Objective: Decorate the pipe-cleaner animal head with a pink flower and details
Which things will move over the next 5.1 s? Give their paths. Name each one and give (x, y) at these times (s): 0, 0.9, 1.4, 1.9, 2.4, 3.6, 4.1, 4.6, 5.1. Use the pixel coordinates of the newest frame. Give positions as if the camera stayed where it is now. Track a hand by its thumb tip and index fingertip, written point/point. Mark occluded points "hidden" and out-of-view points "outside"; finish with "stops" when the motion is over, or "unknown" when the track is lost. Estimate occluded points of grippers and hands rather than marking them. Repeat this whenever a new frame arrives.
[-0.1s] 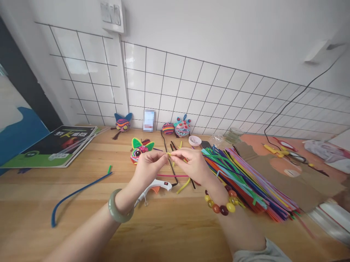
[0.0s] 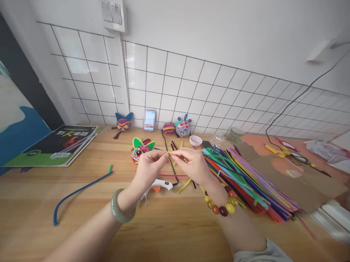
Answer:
yellow pipe cleaner: (170, 154) (171, 155) (173, 160) (169, 153) (170, 152) (175, 158) (170, 153) (181, 195) (168, 155)
left hand: (171, 155)/(172, 160) (170, 152)/(165, 162) (174, 160)/(171, 167) (171, 154)/(170, 159) (170, 152)/(170, 157) (175, 155)/(167, 168) (169, 152)/(167, 159) (167, 152)/(167, 160) (166, 151)/(160, 166)
right hand: (174, 156)/(169, 158) (171, 156)/(166, 154) (173, 160)/(169, 162) (172, 156)/(167, 155) (174, 155)/(167, 151) (174, 161)/(169, 158) (174, 157)/(169, 154) (170, 160)/(165, 150) (170, 160)/(164, 151)

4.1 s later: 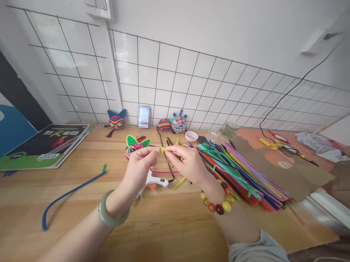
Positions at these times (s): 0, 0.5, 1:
yellow pipe cleaner: (164, 150) (175, 193) (161, 152)
left hand: (162, 149)/(161, 157) (160, 149)/(161, 158) (159, 149)/(153, 164)

